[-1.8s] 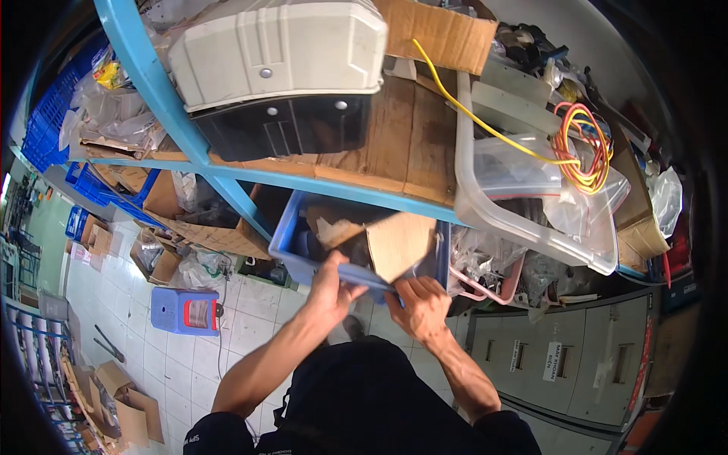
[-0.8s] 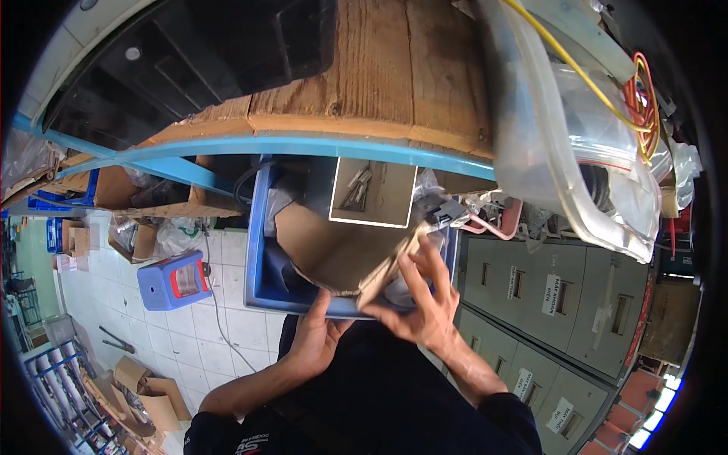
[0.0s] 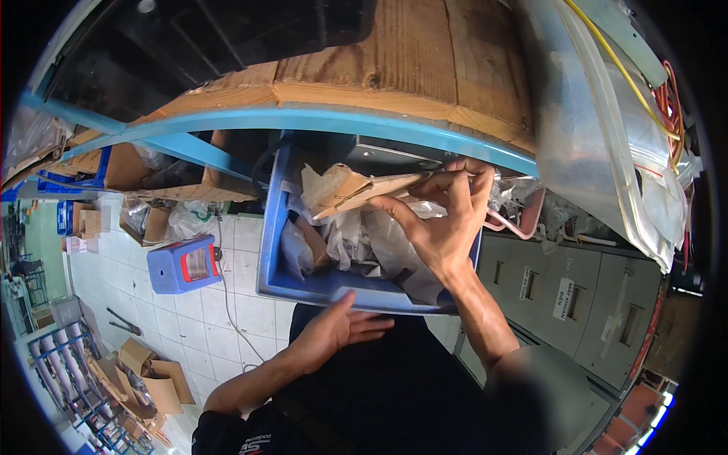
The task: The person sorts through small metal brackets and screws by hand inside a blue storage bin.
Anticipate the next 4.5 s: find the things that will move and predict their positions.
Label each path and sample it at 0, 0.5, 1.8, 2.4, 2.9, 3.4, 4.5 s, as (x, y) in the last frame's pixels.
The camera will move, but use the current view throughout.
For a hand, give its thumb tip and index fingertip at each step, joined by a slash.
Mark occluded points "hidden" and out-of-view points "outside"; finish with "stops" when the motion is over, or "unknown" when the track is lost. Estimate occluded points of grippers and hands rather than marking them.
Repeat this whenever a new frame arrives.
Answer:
large torn cardboard box: (370, 185) (384, 185) (363, 176) (412, 204) (421, 200) (412, 254) (392, 238)
grey square metal container: (392, 154) (392, 154) (392, 154) (392, 154) (392, 154) (367, 253) (378, 266)
cloudy plastic zip bag: (392, 241) (411, 227) (365, 239) (305, 245) hidden hidden hidden
left hand: (356, 293)/(386, 303) (341, 236)/(381, 220) (325, 214)/(377, 197) (284, 247)/(339, 192) (372, 230)/(358, 216) (363, 321)/(342, 329) (375, 339)/(360, 341)
right hand: (384, 200)/(427, 177) (402, 256)/(402, 238) (401, 227)/(393, 230) (329, 278)/(315, 256) (436, 215)/(442, 199) (438, 270)/(440, 261) (449, 248)/(442, 231)

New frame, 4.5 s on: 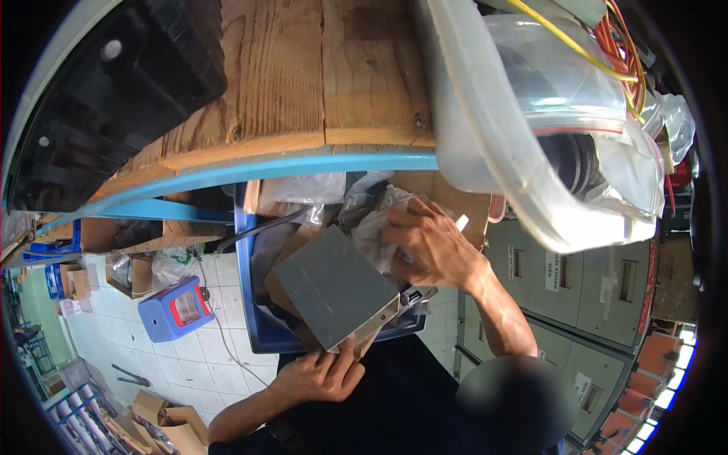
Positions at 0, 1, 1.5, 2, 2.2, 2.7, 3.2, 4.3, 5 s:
blue plastic storage bin: (330, 267) (330, 267) (330, 267) (333, 237) (348, 230) (349, 229) (351, 253) (296, 321) (300, 295)
large torn cardboard box: (347, 256) (339, 250) (352, 240) (371, 226) (381, 215) (371, 222) (371, 253) (287, 321) (289, 301)
grey square metal container: (336, 288) (363, 269) (368, 253) (375, 247) (381, 242) (370, 178) (369, 273) (287, 325) (308, 307)
crumpled clear plastic bag: (375, 227) (341, 181) (420, 155) (422, 151) (424, 149) (419, 136) (409, 181) (265, 302) (281, 297)
left hand: (350, 358)/(336, 362) (365, 340)/(359, 339) (369, 326)/(359, 325) (382, 326)/(373, 326) (388, 315)/(380, 316) (285, 189)/(262, 181) (283, 285)/(269, 271) (299, 362)/(298, 361) (312, 333)/(306, 331)
right hand: (409, 254)/(397, 238) (358, 204)/(358, 177) (510, 168)/(534, 158) (453, 218)/(449, 209) (451, 215)/(453, 204) (436, 208)/(437, 208) (437, 265)/(436, 256) (315, 302)/(309, 300) (299, 282)/(293, 274)

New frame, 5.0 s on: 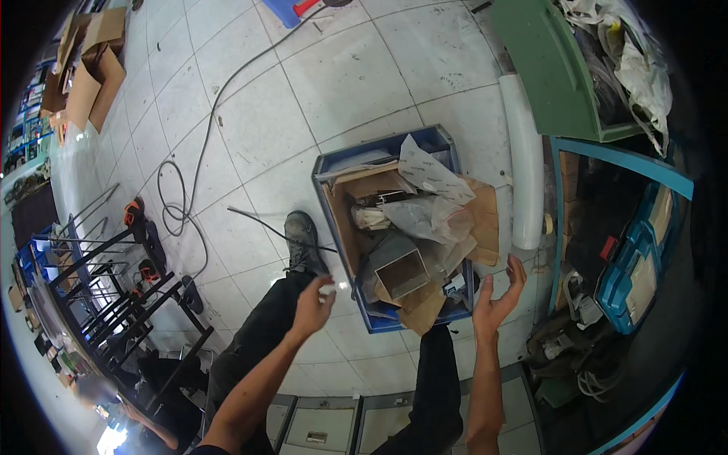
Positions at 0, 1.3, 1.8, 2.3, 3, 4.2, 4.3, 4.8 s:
large torn cardboard box: (404, 233) (404, 233) (404, 233) (404, 233) (418, 223) (415, 231) (411, 231) (420, 231)
grey square metal container: (396, 268) (395, 282) (381, 305) (387, 284) (410, 260) stops
cloudy plastic zip bag: hidden hidden hidden hidden (389, 294) (370, 337) (358, 329) (396, 232)
crumpled clear plastic bag: (423, 218) (434, 268) (424, 287) (434, 296) hidden hidden hidden hidden
left hand: (338, 295)/(335, 277) (366, 284)/(381, 265) (352, 305)/(372, 288) (358, 282)/(364, 269) (369, 308)/(360, 280) (340, 329)/(347, 328) (323, 318)/(330, 318) (367, 253)/(366, 230)
right hand: (489, 275)/(506, 260) (428, 223)/(437, 216) (435, 291)/(437, 284) (450, 277)/(476, 260) (401, 292)/(415, 282) (399, 309)/(403, 294) (401, 303)/(411, 284) (439, 268)/(447, 262)

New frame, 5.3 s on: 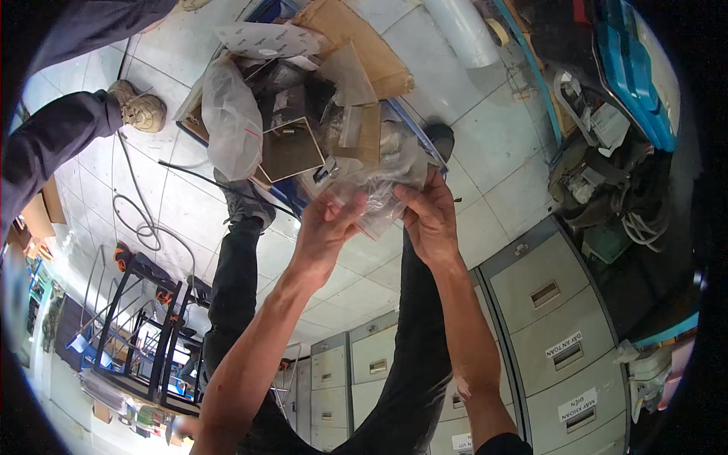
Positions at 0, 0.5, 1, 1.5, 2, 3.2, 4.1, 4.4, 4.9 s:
clear zip bag of small metal parts: (375, 199) (387, 212) (381, 226) (382, 243) (372, 247) (309, 295) (316, 283) (327, 250) (363, 193)
left hand: (359, 200)/(356, 186) (357, 203)/(360, 203) (319, 194)/(330, 210) (314, 209)/(318, 203) (287, 244)/(313, 226) (290, 317)/(299, 309) (287, 314)/(297, 298) (307, 286)/(294, 293) (329, 241)/(303, 248)
right hand: (400, 188)/(410, 171) (445, 186)/(432, 176) (456, 209)/(440, 210) (440, 255)/(433, 213) (434, 237)/(423, 200) (296, 323)/(301, 313) (310, 328)/(303, 312) (346, 283)/(358, 273) (383, 227)/(385, 197)

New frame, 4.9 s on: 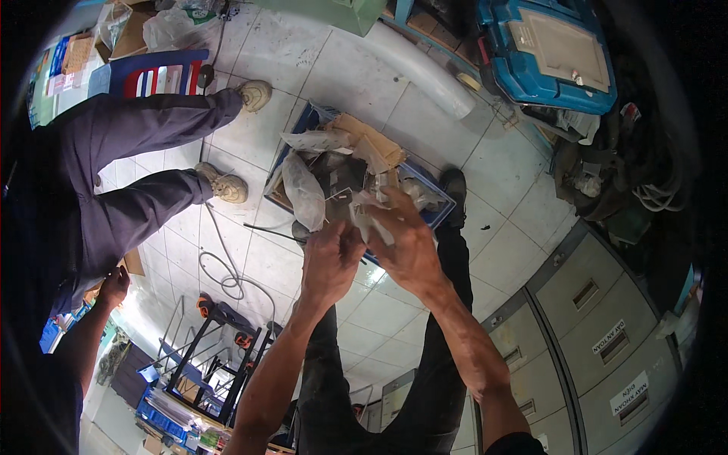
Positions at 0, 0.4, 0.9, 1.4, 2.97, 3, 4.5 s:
clear zip bag of small metal parts: (370, 216) (346, 232) (374, 243) (373, 244) (362, 257) (357, 259) (287, 257)
left hand: (359, 238)/(349, 242) (299, 216)/(320, 214) (328, 227)/(342, 219) (335, 237)/(338, 221) (336, 270)/(339, 244) (340, 275)/(341, 249) (297, 287)/(296, 268)
right hand: (381, 229)/(377, 216) (342, 251)/(345, 237) (370, 252)/(369, 228) (367, 246)/(366, 234) (430, 242)/(431, 237) (437, 236)/(436, 235) (320, 285)/(299, 255)

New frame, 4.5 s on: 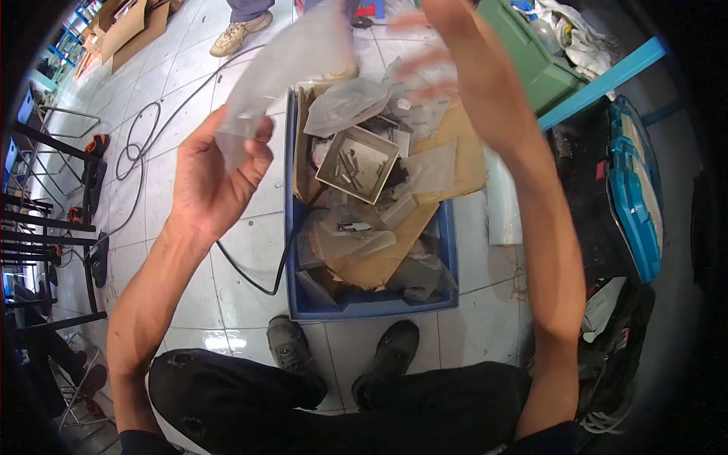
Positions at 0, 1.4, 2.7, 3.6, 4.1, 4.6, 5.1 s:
large torn cardboard box: (373, 176) (368, 157) (379, 162) (379, 180) (357, 194) stops
clear zip bag of small metal parts: (279, 74) (409, 162) stops
zip bag of white and dark parts: (313, 287) (313, 287) (313, 287) (313, 287) (300, 276) (276, 229) (264, 204)
small brown cardboard box: hidden (326, 276) (340, 296) (353, 332) (389, 311) (410, 261) (405, 260)
left hand: (228, 101)/(264, 92) (339, 223)/(350, 210) (315, 230)/(354, 223) (326, 267)/(345, 261) (268, 263)/(276, 257) (240, 212)/(248, 202) (226, 195)/(255, 181)
right hand: outside (363, 289)/(357, 274) (352, 317)/(366, 310) (376, 360)/(372, 355) (396, 333)/(410, 329) (417, 291)/(429, 270) (284, 263)/(290, 234)

